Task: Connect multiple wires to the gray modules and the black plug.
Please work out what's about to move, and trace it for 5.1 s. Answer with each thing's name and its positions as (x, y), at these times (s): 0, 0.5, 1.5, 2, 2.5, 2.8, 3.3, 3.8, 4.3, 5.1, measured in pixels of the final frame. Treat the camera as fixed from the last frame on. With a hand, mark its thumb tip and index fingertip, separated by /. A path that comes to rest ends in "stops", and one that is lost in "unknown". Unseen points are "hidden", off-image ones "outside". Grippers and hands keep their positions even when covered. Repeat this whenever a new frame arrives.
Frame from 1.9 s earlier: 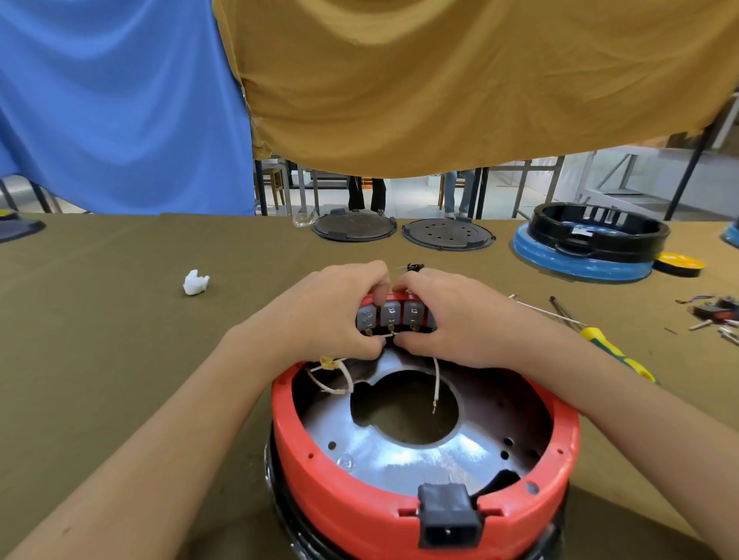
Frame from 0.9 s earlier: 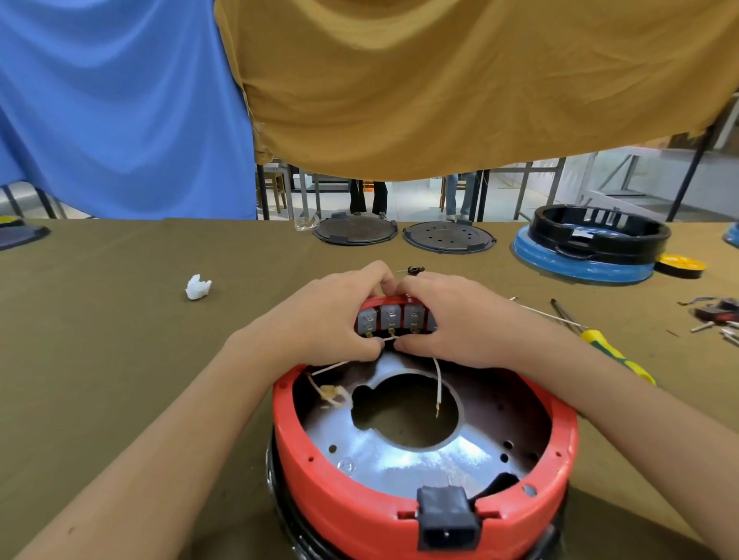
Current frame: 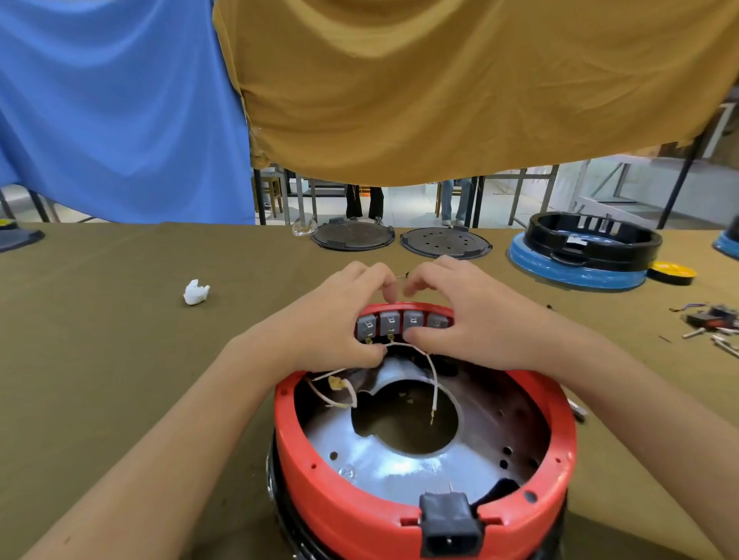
white wire harness with brass terminals: (386, 345) (395, 345) (399, 349) (401, 349) (403, 347) (403, 347) (352, 366) (396, 344) (399, 344) (386, 353)
left hand: (385, 347)/(398, 304) (393, 348)/(402, 347) (394, 350)/(405, 352) (395, 350)/(406, 352) (402, 343)/(409, 306) (406, 346)/(411, 305) (410, 342)/(412, 303) (394, 342)/(396, 310) (400, 347)/(422, 311) (382, 358)/(404, 351)
right hand: (401, 333)/(400, 298) (403, 353)/(416, 340) (411, 357)/(413, 344) (413, 347)/(409, 341) (400, 345)/(412, 310) (402, 342)/(413, 312) (403, 335)/(414, 309) (405, 344)/(413, 314) (424, 354)/(424, 305) (403, 356)/(431, 347)

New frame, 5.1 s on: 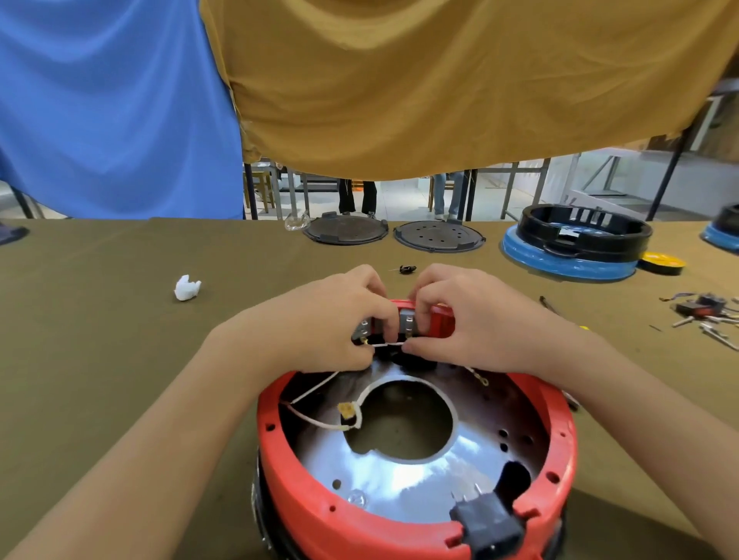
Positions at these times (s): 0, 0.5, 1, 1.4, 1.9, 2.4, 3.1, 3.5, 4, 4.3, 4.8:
white wire harness with brass terminals: (381, 345) (393, 348) (397, 349) (398, 349) (399, 350) (399, 350) (401, 349) (401, 347) (395, 344) stops
left hand: (377, 350)/(399, 343) (391, 347)/(401, 349) (398, 352)/(399, 351) (400, 353)/(404, 352) (401, 352)/(403, 352) (400, 353)/(401, 352) (403, 350)/(400, 351) (408, 345)/(400, 311) (397, 349)/(405, 298) (395, 343)/(403, 305) (393, 339)/(394, 308)
right hand: (398, 347)/(426, 338) (395, 351)/(434, 355) (398, 356)/(414, 355) (399, 360)/(417, 358) (401, 358)/(413, 356) (402, 355)/(410, 358) (404, 356)/(414, 357) (397, 351)/(405, 304) (401, 348)/(400, 308) (399, 343)/(403, 317) (394, 342)/(404, 317)

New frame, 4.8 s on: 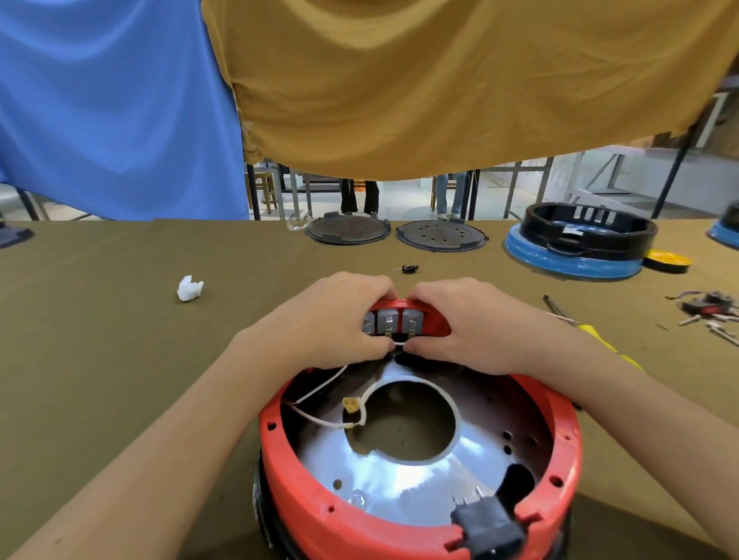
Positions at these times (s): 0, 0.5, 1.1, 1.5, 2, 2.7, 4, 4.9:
red and black round cooker base: (418, 441) (419, 441) (419, 441) (418, 435) (417, 374) (435, 408) stops
white wire harness with brass terminals: (397, 344) (383, 345) (374, 346) (379, 335) (379, 335) (451, 327) (463, 321) (465, 323)
left hand: (395, 339)/(396, 307) (381, 344)/(389, 303) (358, 344)/(377, 324) (349, 309)/(346, 290) (333, 310)/(337, 311) (373, 297)/(385, 270) (354, 325)/(391, 282) (413, 284)/(430, 279)
right hand: (397, 341)/(406, 317) (439, 343)/(417, 309) (444, 369)/(432, 330) (447, 329)/(453, 316) (501, 309)/(497, 313) (434, 302)/(423, 297) (436, 296)/(443, 301) (437, 288)/(446, 304)

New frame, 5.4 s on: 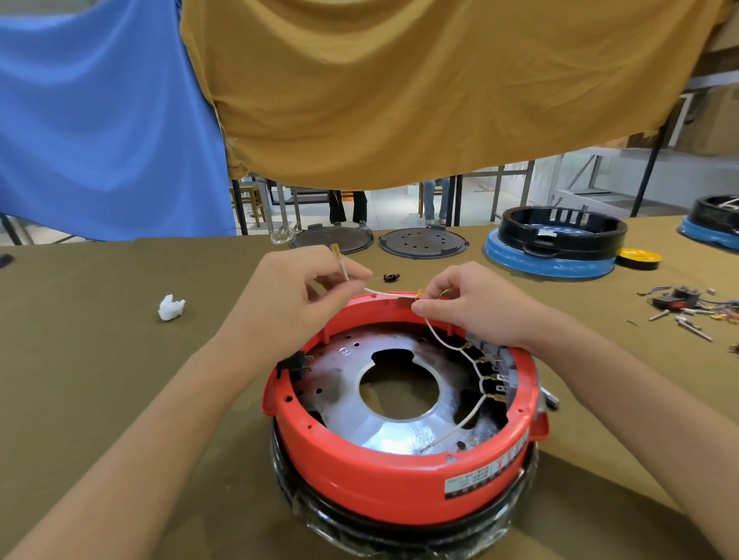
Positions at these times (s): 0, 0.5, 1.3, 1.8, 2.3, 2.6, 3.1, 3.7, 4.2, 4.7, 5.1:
red and black round cooker base: (403, 416) (403, 416) (403, 416) (403, 416) (403, 416) (403, 416) (403, 416) (394, 446) (396, 455) (399, 456) (401, 458)
white wire harness with brass terminals: (433, 330) (433, 330) (433, 330) (434, 334) (420, 328) (371, 308) (470, 360) (448, 387) (448, 391) (446, 389) (460, 401)
left hand: (359, 282)/(366, 280) (359, 293)/(348, 287) (347, 306)/(319, 301) (348, 288)/(326, 302) (379, 325)/(357, 314) (333, 332)/(340, 319) (332, 315)/(339, 326) (348, 322)/(353, 332) (342, 328)/(350, 332) (350, 322)/(358, 321) (348, 320)/(358, 321)
right hand: (409, 301)/(422, 314) (410, 299)/(420, 313) (407, 300)/(420, 315) (408, 309)/(423, 318) (394, 297)/(398, 274) (341, 338)/(346, 330) (338, 332)/(347, 351) (320, 315)/(322, 330) (330, 318)/(321, 348) (340, 344)/(322, 350) (323, 356)/(323, 373)

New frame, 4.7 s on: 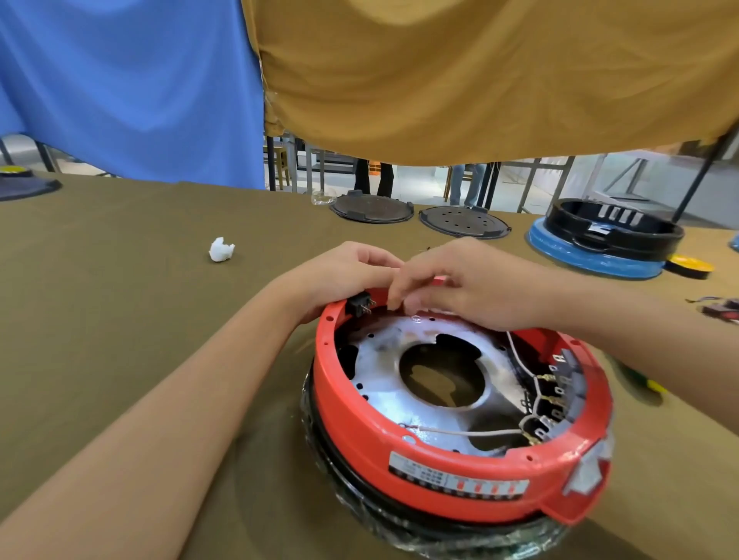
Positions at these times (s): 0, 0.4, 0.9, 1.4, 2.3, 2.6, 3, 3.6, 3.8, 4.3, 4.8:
white wire harness with brass terminals: (516, 354) (526, 368) (537, 386) (536, 388) (526, 421) (539, 401) (538, 396) (509, 342) (511, 344) (511, 348) (504, 344)
left hand: (410, 283)/(416, 284) (408, 281)/(416, 283) (404, 283)/(413, 283) (407, 281)/(416, 282) (399, 281)/(414, 284) (410, 281)/(418, 283) (405, 283)/(413, 287) (449, 335)/(449, 314) (437, 338)/(432, 329) (436, 321)/(439, 288) (417, 306)/(445, 278)
right hand: (405, 301)/(387, 304) (386, 311)/(383, 327) (386, 307)/(381, 324) (380, 310)/(383, 328) (372, 299)/(395, 322) (377, 319)/(375, 328) (378, 305)/(377, 323) (480, 313)/(477, 306) (468, 321)/(471, 326) (472, 317)/(468, 319) (472, 311)/(463, 279)

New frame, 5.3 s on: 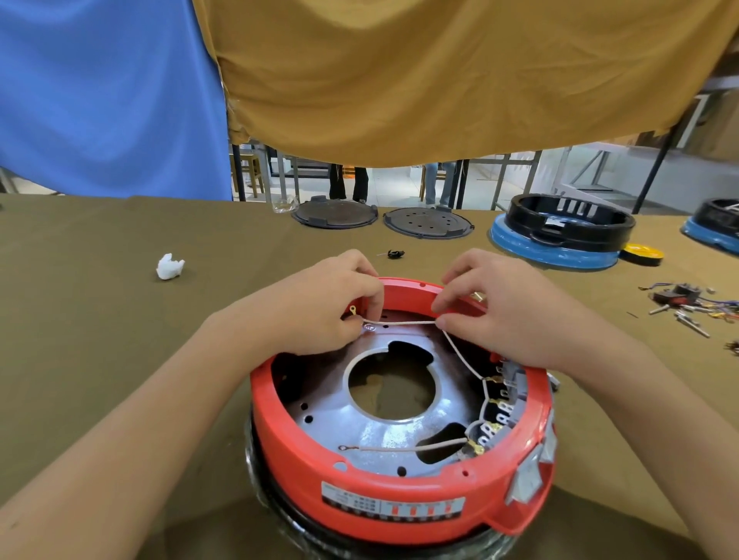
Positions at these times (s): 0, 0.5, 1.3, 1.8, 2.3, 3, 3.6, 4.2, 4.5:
red and black round cooker base: (400, 416) (400, 416) (402, 417) (404, 418) (401, 417) (375, 407) (371, 384) (391, 392) (393, 387)
white wire harness with brass terminals: (455, 348) (459, 352) (455, 346) (486, 392) (488, 398) (437, 329) stops
short white wire: (507, 298) (507, 298) (507, 298) (507, 298) (507, 298) (491, 292) (480, 288) (460, 225) (392, 223)
left hand: (363, 319)/(379, 324) (374, 327)/(385, 319) (343, 285)/(361, 276) (355, 295)/(366, 304) (342, 302)/(366, 307) (329, 284)/(347, 286) (322, 278)/(339, 278) (343, 278)/(355, 285) (343, 204)/(353, 203)
right hand: (432, 317)/(426, 316) (426, 326)/(416, 323) (422, 304)/(413, 299) (325, 330)/(326, 335) (314, 323)/(322, 340) (421, 223)/(414, 245) (457, 306)/(473, 313) (479, 264)/(472, 271) (427, 253)/(425, 264)

